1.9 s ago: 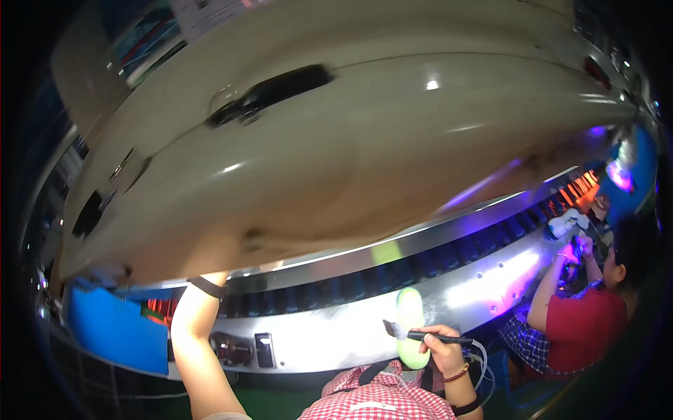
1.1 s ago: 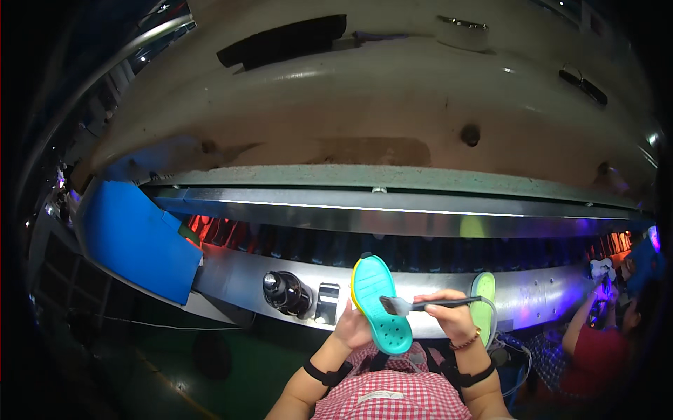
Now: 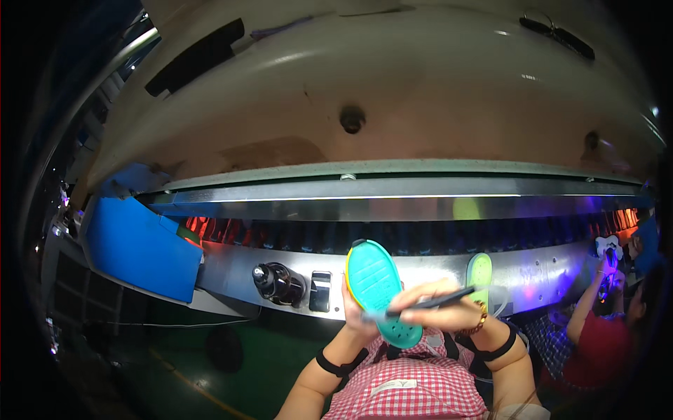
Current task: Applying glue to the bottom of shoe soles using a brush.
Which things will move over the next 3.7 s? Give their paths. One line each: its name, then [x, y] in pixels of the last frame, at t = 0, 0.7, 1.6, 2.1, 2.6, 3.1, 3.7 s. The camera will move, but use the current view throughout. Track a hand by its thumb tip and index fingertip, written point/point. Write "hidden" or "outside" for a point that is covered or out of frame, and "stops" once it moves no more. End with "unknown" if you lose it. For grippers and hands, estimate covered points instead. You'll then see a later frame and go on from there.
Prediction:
black glue brush with tube: [419, 307] [433, 316] [434, 311] [453, 320] [463, 324] [440, 305] [425, 339]
turquoise shoe sole with yellow edge: [382, 293] [351, 280] [396, 259] [421, 294] [396, 301] [384, 300] [365, 289]
left hand: [342, 274]/[383, 260] [303, 282]/[361, 259] [357, 279]/[386, 263] [395, 290]/[410, 292] [364, 298]/[386, 292] [341, 272]/[396, 266] [318, 279]/[373, 253]
right hand: [406, 317]/[396, 307] [424, 327]/[417, 317] [425, 322]/[418, 311] [446, 337]/[432, 332] [452, 330]/[442, 323] [431, 314]/[428, 302] [411, 345]/[405, 336]

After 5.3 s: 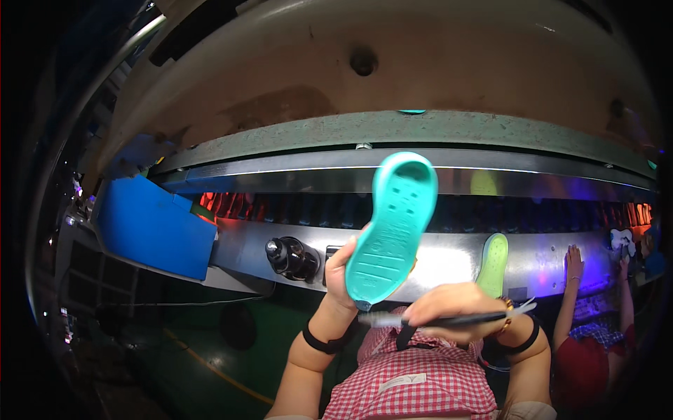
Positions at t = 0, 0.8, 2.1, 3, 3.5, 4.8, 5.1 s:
black glue brush with tube: [436, 320] [448, 303] [474, 272] [497, 264] [484, 270] [443, 284] [444, 296]
turquoise shoe sole with yellow edge: [392, 229] [406, 274] [234, 153] hidden hidden hidden hidden
turquoise shoe sole with yellow edge: hidden hidden hidden [393, 148] [385, 280] [401, 267] [371, 258]
left hand: [349, 238]/[387, 227] [392, 264]/[406, 259] [213, 149]/[232, 123] [383, 158]/[376, 144] [363, 274]/[408, 264] [357, 242]/[405, 230] [318, 250]/[381, 232]
right hand: [426, 329]/[417, 317] [462, 306]/[440, 305] [478, 274]/[471, 266] [492, 273]/[496, 258] [488, 279]/[484, 263] [435, 284]/[430, 273] [435, 303]/[429, 293]

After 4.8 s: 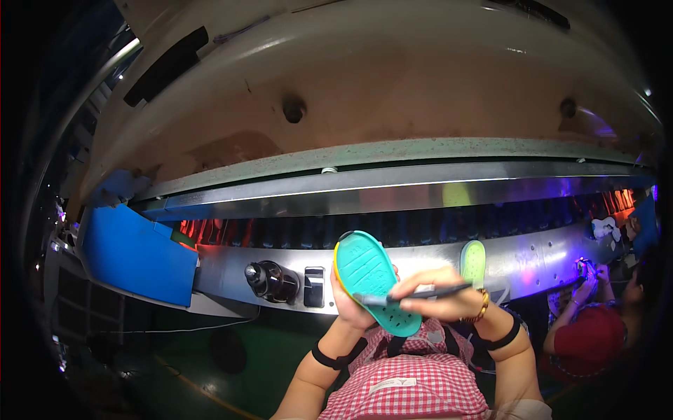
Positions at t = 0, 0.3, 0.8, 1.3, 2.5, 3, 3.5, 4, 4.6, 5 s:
black glue brush with tube: [415, 296] [417, 308] [425, 292] [424, 316] [447, 313] [412, 299] [413, 333] [418, 297] [407, 301] [410, 316]
turquoise shoe sole with yellow edge: [374, 283] [343, 276] [338, 268] [401, 262] [382, 283] [375, 283] [350, 281] [348, 256] [352, 247] [372, 249]
left hand: [330, 263]/[376, 248] [292, 273]/[350, 251] [280, 267]/[342, 237] [361, 274]/[389, 264] [335, 267]/[357, 269] [333, 269]/[383, 257] [302, 271]/[355, 245] [308, 269]/[356, 245] [311, 272]/[347, 246] [333, 261]/[366, 251]
right hand: [408, 297]/[401, 287] [409, 315]/[402, 306] [421, 303]/[413, 292] [419, 325]/[409, 316] [442, 324]/[431, 316] [406, 303]/[401, 294] [405, 338]/[395, 329] [414, 307]/[405, 296] [403, 306]/[394, 295] [406, 329]/[395, 317]

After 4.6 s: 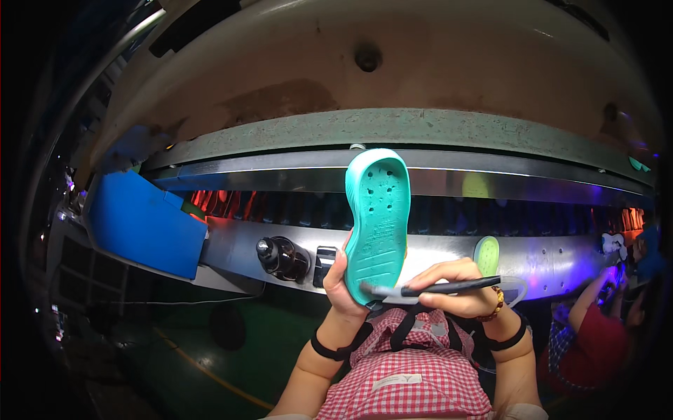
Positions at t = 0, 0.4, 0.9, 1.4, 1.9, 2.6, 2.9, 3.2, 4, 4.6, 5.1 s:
black glue brush with tube: [431, 289] [433, 305] [450, 315] [440, 263] [452, 287] [483, 276] [517, 277] [540, 289] [548, 292] [535, 287] [505, 283]
turquoise shoe sole with yellow edge: [377, 228] [398, 232] [413, 280] [400, 263] [357, 243] hidden hidden hidden hidden hidden hidden
left hand: [333, 250]/[372, 227] [356, 240]/[391, 233] [397, 270]/[414, 269] [374, 260]/[403, 252] [325, 246]/[351, 232] [226, 128]/[232, 129] [332, 99]/[325, 96] [538, 119]/[530, 109] [577, 152]/[571, 140] unknown
right hand: [425, 294]/[418, 281] [427, 318]/[418, 304] [450, 320]/[426, 316] [438, 268]/[428, 261] [457, 292]/[448, 283] [482, 276]/[479, 271] [515, 276]/[512, 270] [541, 290]/[538, 284] [548, 291]/[546, 287] [536, 289]/[532, 283] [504, 288]/[502, 275]

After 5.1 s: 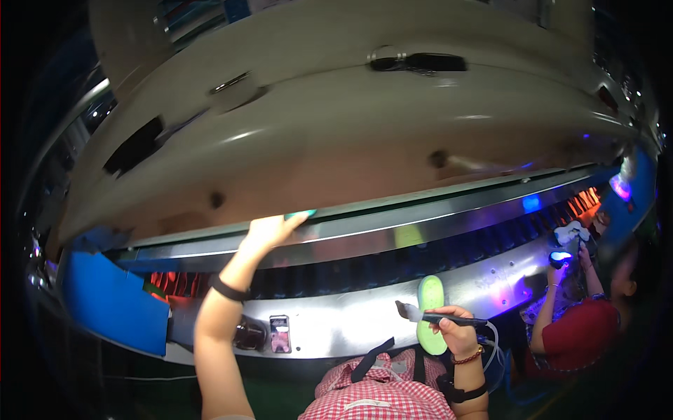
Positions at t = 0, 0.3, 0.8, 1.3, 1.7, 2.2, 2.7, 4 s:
black glue brush with tube: [440, 317] [407, 312] [336, 319] [346, 354] [354, 340] [359, 320] [362, 322] [366, 341]
turquoise shoe sole with yellow edge: [302, 214] [278, 255] [313, 340] [306, 329] [341, 328] [334, 325] [294, 316] [348, 308]
left hand: [304, 218]/[292, 202] [277, 288]/[279, 271] [277, 325]/[319, 317] [271, 324]/[302, 310] [303, 317]/[339, 302] [291, 316]/[330, 298] [250, 319]/[298, 294] [321, 311]/[342, 304]
right hand: [440, 322]/[436, 311] [406, 319]/[406, 305] [331, 324]/[327, 316] [339, 360]/[331, 353] [347, 350]/[337, 344] [355, 328]/[346, 319] [355, 332]/[347, 322] [362, 354]/[348, 347]

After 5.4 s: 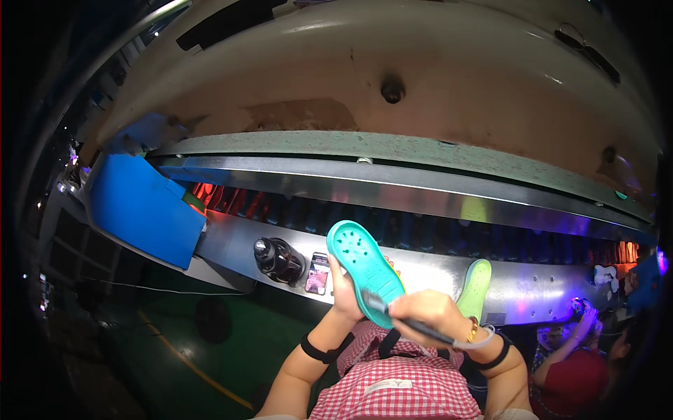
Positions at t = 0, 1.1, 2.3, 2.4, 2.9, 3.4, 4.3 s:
black glue brush with tube: [410, 321] [422, 292] [418, 337] [428, 330] [430, 329] [436, 310] [416, 258]
turquoise shoe sole with yellow edge: [366, 273] [349, 240] [394, 262] [396, 267] [392, 291] [377, 288] [379, 264]
left hand: [327, 254]/[379, 244] [314, 257]/[357, 226] [359, 257]/[391, 251] [364, 261]/[393, 258] [379, 280]/[396, 276] [367, 277]/[382, 272] [366, 262]/[377, 252]
right hand: [400, 322]/[399, 314] [419, 296]/[415, 286] [425, 337]/[396, 336] [431, 332]/[403, 330] [439, 328]/[414, 331] [432, 320]/[421, 312] [401, 256]/[401, 261]

